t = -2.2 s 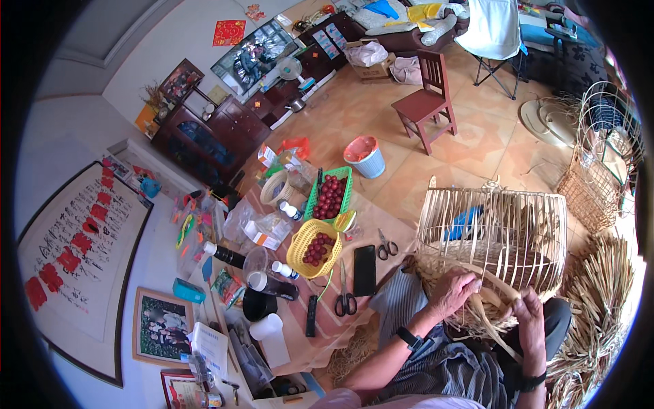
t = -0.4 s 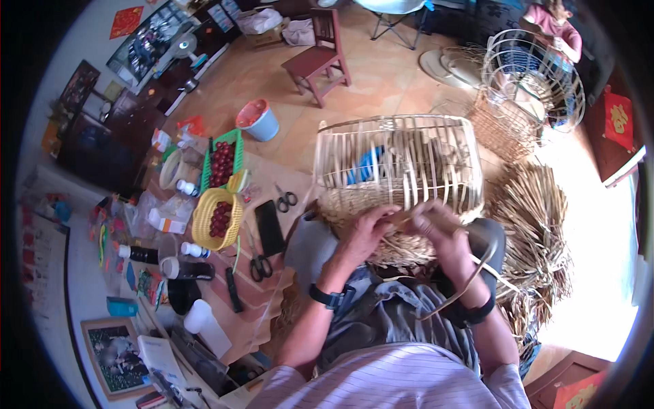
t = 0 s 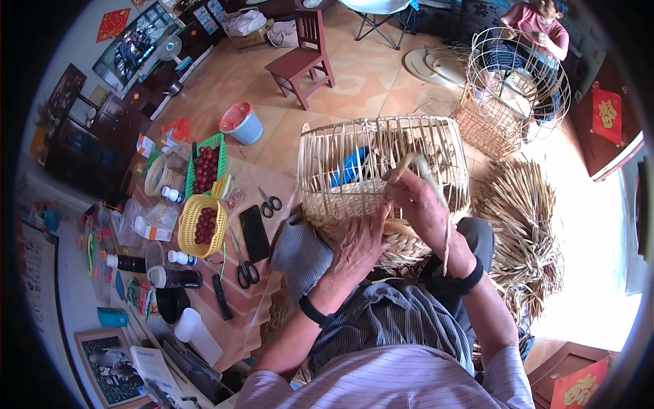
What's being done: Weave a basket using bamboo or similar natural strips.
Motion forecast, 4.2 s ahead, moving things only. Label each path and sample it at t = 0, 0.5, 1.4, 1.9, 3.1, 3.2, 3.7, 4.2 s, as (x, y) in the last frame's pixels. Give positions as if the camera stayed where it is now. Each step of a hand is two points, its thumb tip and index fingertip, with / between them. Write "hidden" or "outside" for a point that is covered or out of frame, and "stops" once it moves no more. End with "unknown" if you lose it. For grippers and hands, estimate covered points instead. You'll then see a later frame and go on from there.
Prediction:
long dried weaving strands: (421, 169) (382, 234) (417, 222) (430, 229) (409, 256) (417, 261) (469, 232) (445, 166)
left hand: (387, 245)/(385, 204) (393, 236)/(388, 217) (392, 245)/(388, 215) (382, 221)/(392, 207) (387, 221)/(391, 216) (390, 220)/(393, 215) (389, 234)/(398, 220) (397, 240)/(395, 204)
right hand: (392, 191)/(390, 185) (384, 219)/(387, 208) (440, 239)/(446, 226) (454, 224)/(447, 229) (427, 295)/(420, 306) (436, 295)/(433, 308) (471, 260)/(458, 259) (400, 183)/(395, 184)

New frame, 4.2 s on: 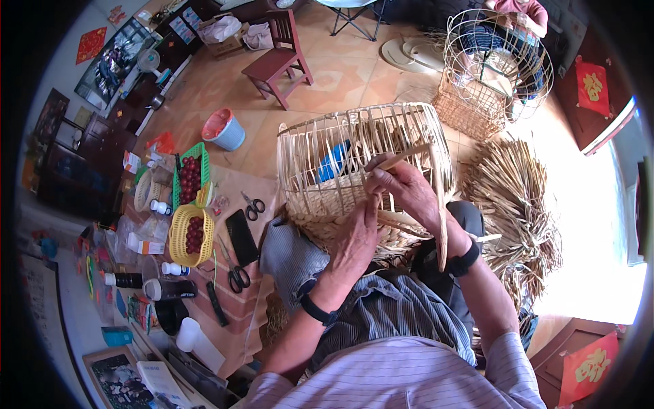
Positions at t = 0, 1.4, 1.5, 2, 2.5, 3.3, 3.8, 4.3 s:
long dried weaving strands: (421, 151) (375, 193) (361, 190) (390, 196) (391, 198) (416, 233) (409, 240) (435, 206)
left hand: (381, 231)/(375, 195) (382, 229)/(381, 212) (384, 230)/(382, 215) (382, 230)/(385, 208) (378, 226)/(385, 212) (386, 212)/(391, 207) (378, 215)/(387, 206) (389, 222)/(393, 210)
right hand: (376, 174)/(372, 175) (398, 210)/(407, 199) (401, 211)/(412, 206) (418, 185)/(427, 186) (442, 230)/(446, 225) (469, 230)/(464, 240) (424, 267)/(423, 267) (492, 215)/(473, 210)

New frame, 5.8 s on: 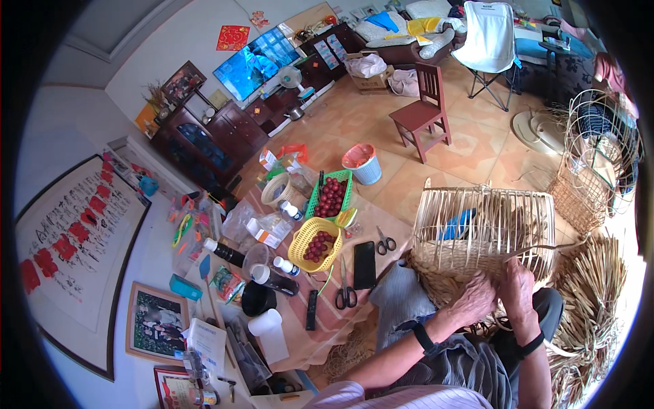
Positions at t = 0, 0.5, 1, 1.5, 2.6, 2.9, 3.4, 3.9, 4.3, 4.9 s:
long dried weaving strands: (529, 251) (499, 269) (508, 269) (499, 286) (491, 304) (489, 297) (500, 298) (532, 259) (500, 272) (485, 291)
left hand: (491, 300)/(491, 287) (495, 293)/(497, 285) (505, 282)/(497, 284) (492, 289)/(486, 292) (465, 282)/(474, 271) (465, 279)/(473, 274) (463, 284)/(473, 275) (468, 283)/(474, 264) (463, 289)/(472, 269) (466, 286)/(474, 279)
right hand: (502, 274)/(505, 261) (510, 287)/(519, 279) (519, 284)/(529, 277) (504, 292)/(510, 294) (535, 315)/(525, 329) (528, 313)/(523, 312) (531, 314)/(513, 319) (501, 255)/(496, 256) (482, 254)/(484, 252) (479, 272)/(480, 260)

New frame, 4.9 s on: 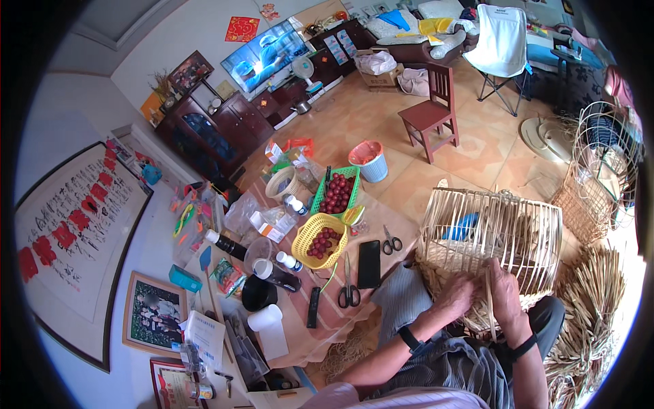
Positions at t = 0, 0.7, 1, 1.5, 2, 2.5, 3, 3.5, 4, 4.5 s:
long dried weaving strands: (489, 297) (485, 287) (502, 297) (490, 313) (509, 310) (509, 290) (492, 273) (489, 287) (486, 282) (503, 322)
left hand: (471, 290)/(478, 283) (474, 287)/(480, 281) (477, 282)/(480, 280) (469, 279)/(474, 275) (475, 300)/(488, 281) (486, 293)/(488, 281) (493, 306)/(488, 282) (486, 304)/(488, 286) (480, 308)/(492, 290) (474, 306)/(489, 292)
right hand: (485, 277)/(486, 265) (512, 276)/(518, 267) (523, 303)/(530, 297) (510, 321)/(512, 323) (537, 339)/(533, 335) (534, 279)/(528, 279) (499, 271)/(501, 263) (491, 283)/(494, 278) (502, 298)/(509, 293) (524, 329)/(520, 332)

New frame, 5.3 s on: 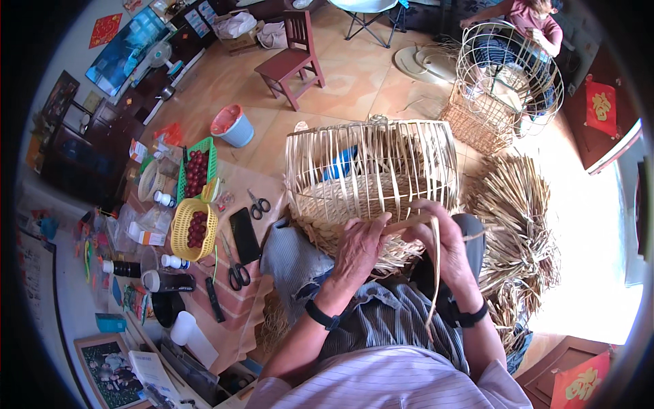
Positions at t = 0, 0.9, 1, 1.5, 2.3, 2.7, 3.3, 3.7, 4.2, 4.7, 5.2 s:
partly woven straw basket: (372, 187) (370, 184) (368, 186) (367, 186) (373, 187) (374, 183) (379, 180) (381, 182) (389, 179) (395, 180) (393, 175)
long dried weaving strands: (427, 223) (350, 232) (369, 247) (367, 210) (373, 203) (390, 212) (406, 205) (399, 208) (432, 217) (428, 248) (420, 251)
left hand: (387, 236)/(387, 215) (401, 248)/(391, 220) (399, 246)/(392, 221) (398, 244)/(393, 217) (395, 250)/(390, 234) (397, 249)/(393, 221) (398, 232)/(392, 225) (391, 237)/(382, 233) (348, 216)/(344, 216) (333, 206)/(334, 208) (328, 206)/(327, 206)
right hand: (416, 227)/(413, 211) (396, 216)/(391, 208) (399, 219)/(395, 209) (398, 213)/(399, 212) (416, 225)/(418, 216) (435, 205)/(437, 203) (416, 231)/(426, 224) (402, 227)/(413, 230) (441, 217)/(431, 228) (504, 286)/(498, 290) (461, 308)/(470, 305)

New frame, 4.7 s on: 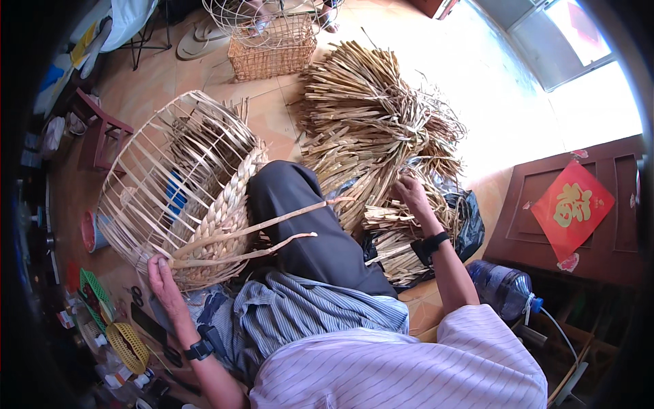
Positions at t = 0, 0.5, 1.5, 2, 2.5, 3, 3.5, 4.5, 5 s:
partly woven straw basket: (184, 192) (185, 186) (178, 195) (164, 209) stops
long dried weaving strands: (245, 233) (249, 236) (235, 235) (183, 259) stops
flat dried straw strip: hidden (371, 217) (340, 111) (189, 279) (202, 281) (226, 266) (223, 280) (225, 274) (231, 265)
left hand: (158, 260)/(165, 257) (157, 261)/(161, 258) (170, 257)/(173, 252) (183, 290)/(186, 272) (183, 290)/(185, 289) (227, 289)/(217, 288) (216, 294)/(211, 302) (212, 290)/(206, 286) (232, 287)/(220, 269)
right hand: (394, 181)/(392, 188) (375, 223)/(382, 215) (357, 111)/(342, 113) (207, 285)/(192, 281) (229, 272)/(228, 261) (229, 243)/(261, 249) (220, 258)/(240, 274) (244, 266)/(254, 253) (246, 242)/(269, 247)

